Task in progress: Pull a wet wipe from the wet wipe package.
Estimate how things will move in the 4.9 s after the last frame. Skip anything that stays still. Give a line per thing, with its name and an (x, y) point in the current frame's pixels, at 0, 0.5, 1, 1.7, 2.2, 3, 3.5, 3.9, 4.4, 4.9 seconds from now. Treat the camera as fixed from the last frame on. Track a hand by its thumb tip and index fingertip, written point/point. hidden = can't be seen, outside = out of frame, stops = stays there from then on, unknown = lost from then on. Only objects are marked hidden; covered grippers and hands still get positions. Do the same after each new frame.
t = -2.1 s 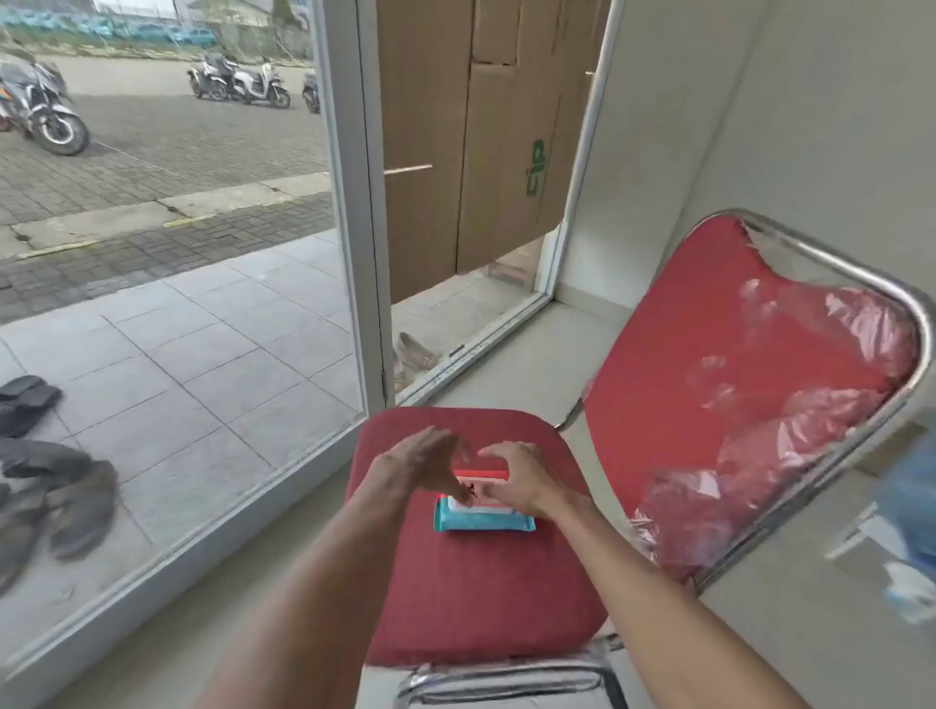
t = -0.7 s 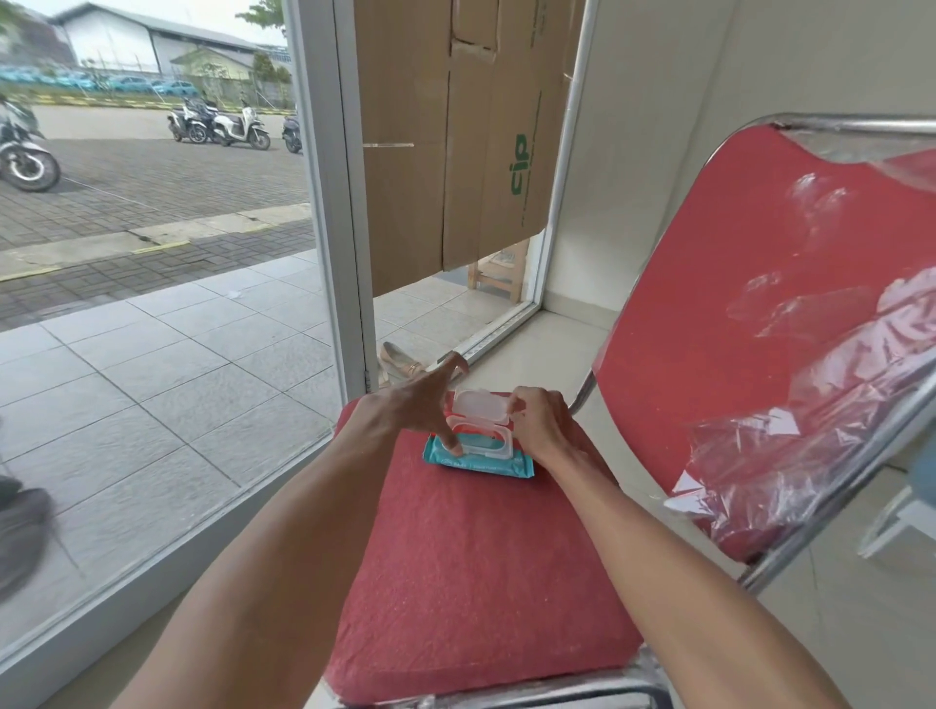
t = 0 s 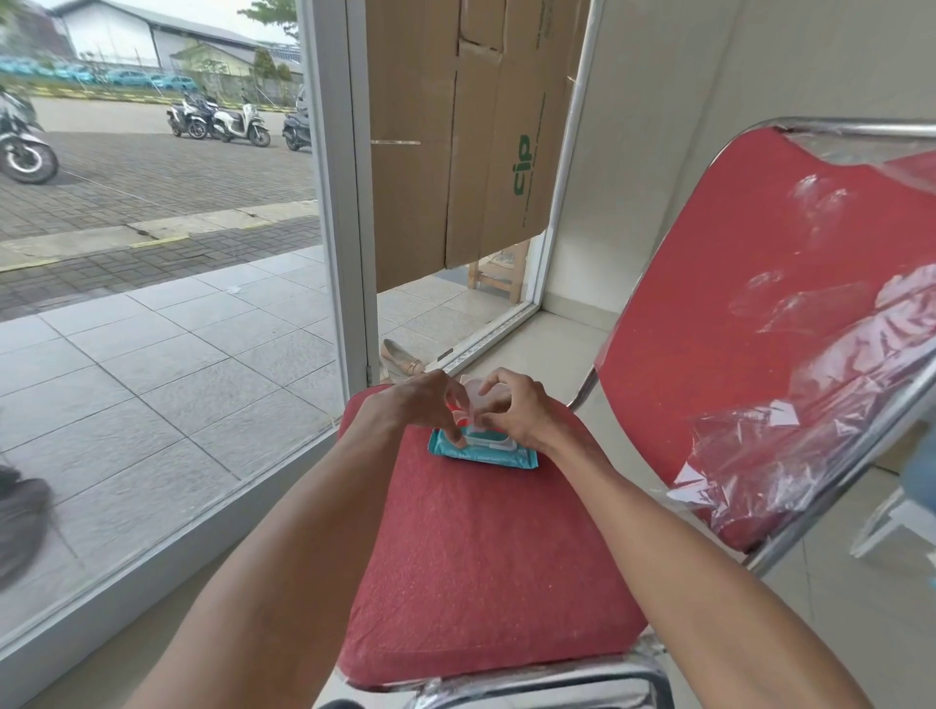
white wet wipe: hidden hidden hidden hidden hidden hidden (486, 421) (482, 413) (532, 359) (504, 394)
left hand: (462, 446)/(470, 414) (463, 448)/(470, 418) (460, 450)/(469, 412) (459, 446)/(478, 409) (463, 444)/(474, 407) (459, 437)/(462, 416) (462, 444)/(466, 419) (462, 441)/(467, 418) (462, 440)/(474, 416) (452, 430)/(465, 428)
right hand: (478, 429)/(483, 403) (474, 427)/(478, 428) (496, 411)/(498, 416) (493, 436)/(492, 434) (462, 418)/(476, 399) (483, 426)/(484, 423) (493, 417)/(497, 425) (484, 420)/(482, 421) (550, 350)/(549, 357) (520, 368)/(520, 376)

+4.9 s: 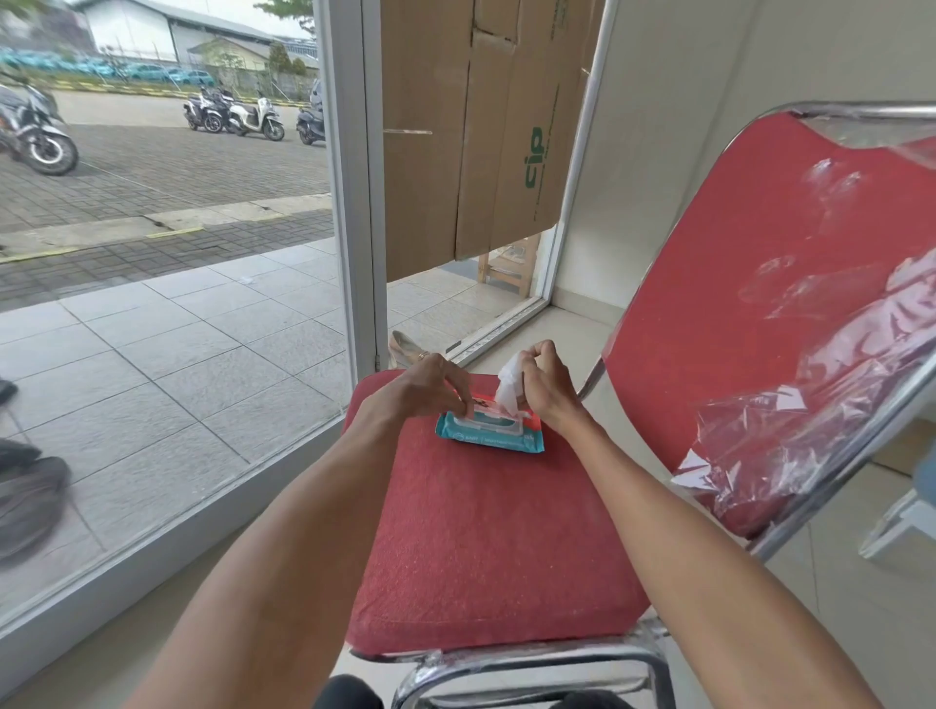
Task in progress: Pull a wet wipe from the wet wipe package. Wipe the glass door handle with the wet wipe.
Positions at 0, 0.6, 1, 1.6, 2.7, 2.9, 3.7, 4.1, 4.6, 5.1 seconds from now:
white wet wipe: (510, 380) (502, 388) (507, 296) outside hidden hidden hidden hidden hidden hidden
left hand: (458, 414)/(470, 412) (457, 402)/(468, 411) (476, 298)/(494, 291) outside unknown
right hand: (527, 354)/(527, 362) (518, 364)/(518, 371) (524, 266)/(525, 278) outside unknown

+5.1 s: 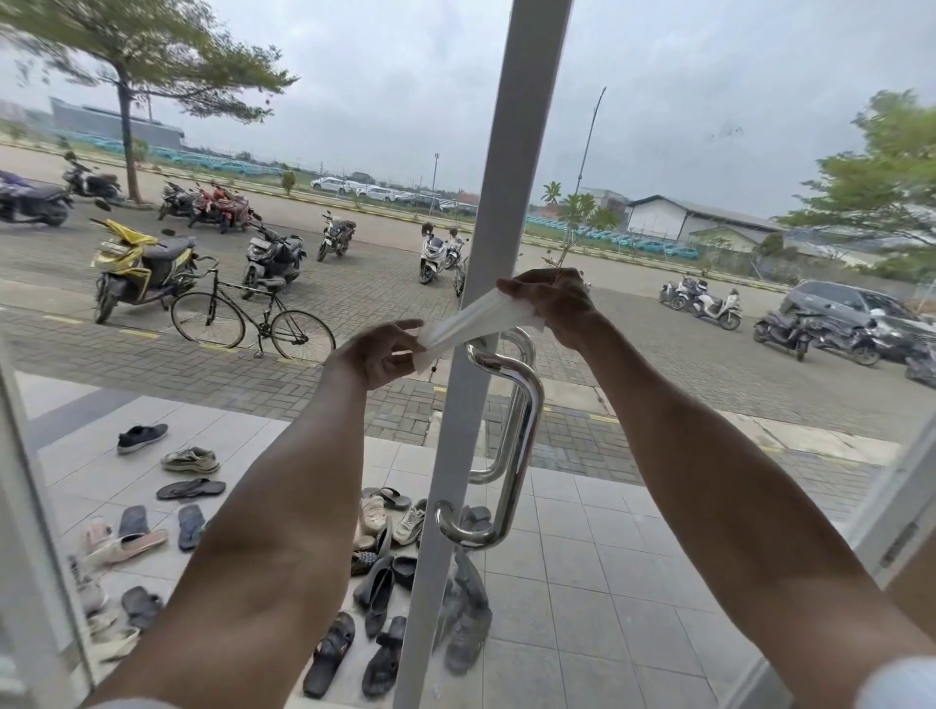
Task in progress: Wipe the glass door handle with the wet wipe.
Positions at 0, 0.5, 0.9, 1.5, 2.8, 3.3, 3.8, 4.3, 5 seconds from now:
white wet wipe: (474, 322) (496, 343) (482, 369) (470, 354) (464, 349) (484, 352) (481, 352) (475, 341) (487, 352)
left hand: (421, 356)/(428, 329) (454, 299)/(467, 320) (478, 353)/(489, 351) (453, 335)/(454, 330) (451, 340)/(458, 329) (459, 334)/(462, 316) (466, 328)/(461, 308) (478, 319)/(460, 306) (467, 313)/(461, 305)
right hand: (498, 290)/(504, 288) (482, 308)/(484, 308) (481, 317)/(486, 305) (481, 333)/(486, 329) (471, 347)/(471, 348) (496, 371)/(479, 356) (502, 375)/(484, 358) (490, 356)/(477, 351) (479, 342)/(471, 343)

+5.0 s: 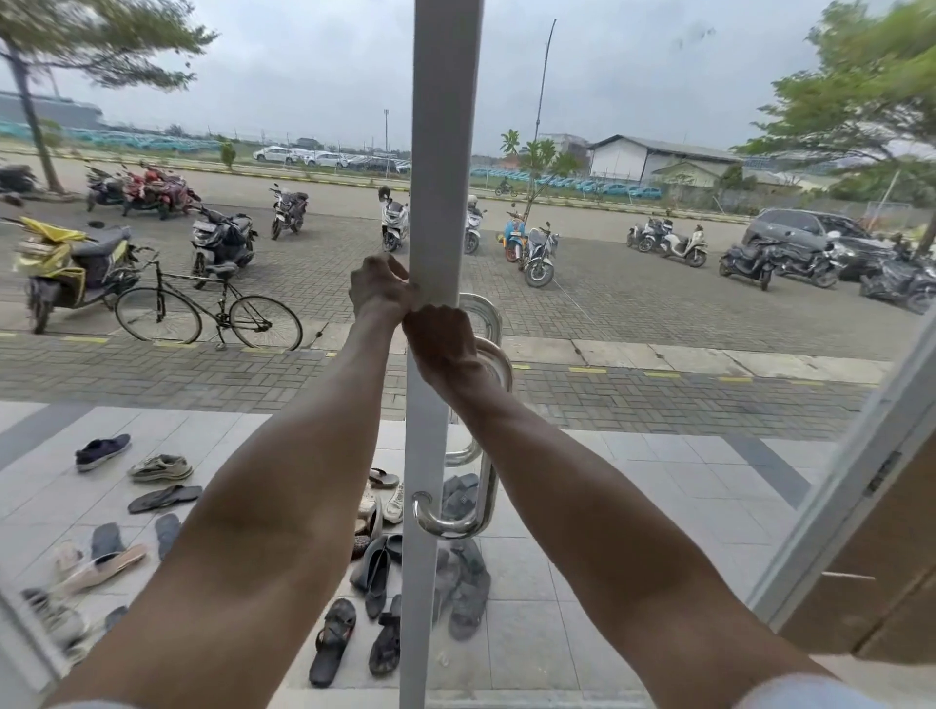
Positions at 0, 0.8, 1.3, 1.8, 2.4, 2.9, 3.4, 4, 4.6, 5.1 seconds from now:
white wet wipe: (442, 330) (460, 342) (481, 349) (499, 372) (506, 382) (499, 430) (498, 428) (495, 438) (491, 440) (490, 448)
left hand: (415, 287)/(407, 278) (415, 301)/(405, 281) (418, 301)/(406, 282) (422, 310)/(404, 281) (439, 316)/(427, 317) (439, 315)/(428, 321) (421, 393)/(432, 372) (420, 461)/(431, 399) (405, 482)/(427, 419) (398, 491)/(423, 429)
right hand: (432, 321)/(423, 321) (475, 361)/(467, 332) (479, 361)/(481, 338) (484, 376)/(533, 341) (503, 377)/(507, 368) (495, 421)/(495, 436) (489, 427)/(498, 430) (487, 435)/(495, 443) (480, 436)/(502, 433) (482, 437)/(497, 440)

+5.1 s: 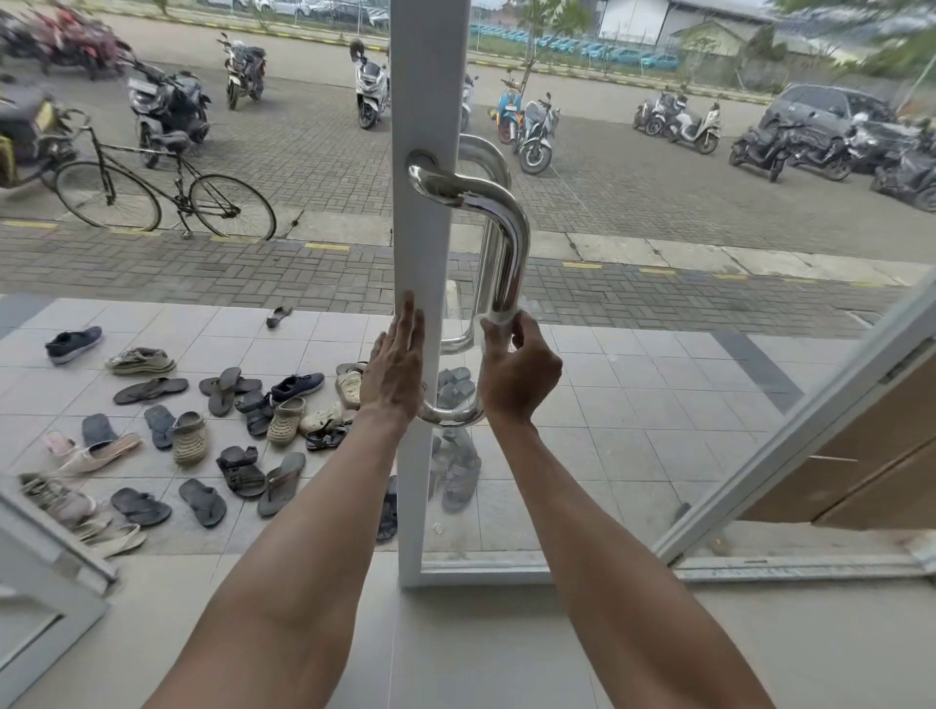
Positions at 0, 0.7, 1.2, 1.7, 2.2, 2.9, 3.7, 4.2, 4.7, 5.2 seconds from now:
white wet wipe: (497, 327) (493, 357) (481, 407) (473, 401) (475, 407) (436, 409) (440, 408) (429, 404) (417, 396) (419, 394)
left hand: (390, 377)/(416, 308) (401, 383)/(417, 318) (430, 419)/(448, 369) (459, 438)/(476, 418) (480, 447)/(481, 405) (450, 461)/(434, 398) (450, 463)/(449, 399) (437, 455)/(441, 398) (426, 451)/(427, 391) (423, 446)/(427, 389)
right hand: (488, 314)/(506, 319) (478, 351)/(497, 358) (464, 403)/(477, 415) (481, 376)/(482, 403) (476, 331)/(485, 346) stops

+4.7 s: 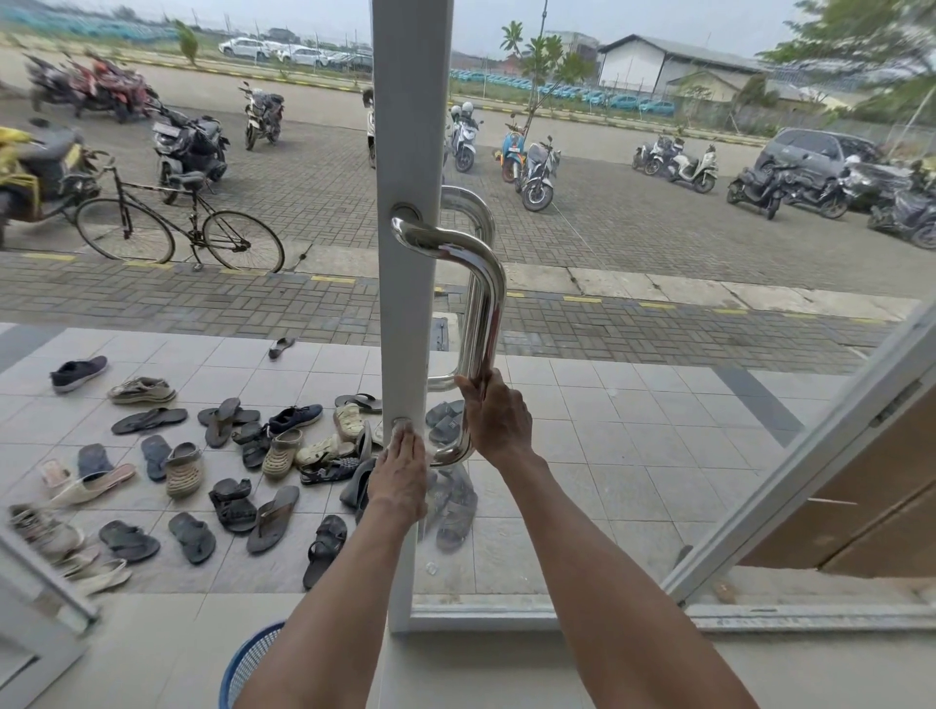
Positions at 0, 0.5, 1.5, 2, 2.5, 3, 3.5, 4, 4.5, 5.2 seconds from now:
white wet wipe: (402, 434) (404, 432) (407, 431) (405, 427) (405, 439) (403, 435) (397, 432) (399, 460) (395, 451) (391, 441)
left hand: (409, 490)/(412, 428) (407, 485)/(412, 427) (421, 472)/(396, 417) (418, 473)/(418, 421) (400, 464)/(401, 452) (404, 450)/(414, 461) (395, 422)/(398, 433) (374, 423)/(416, 435) (371, 414)/(409, 425) (363, 407)/(418, 415)

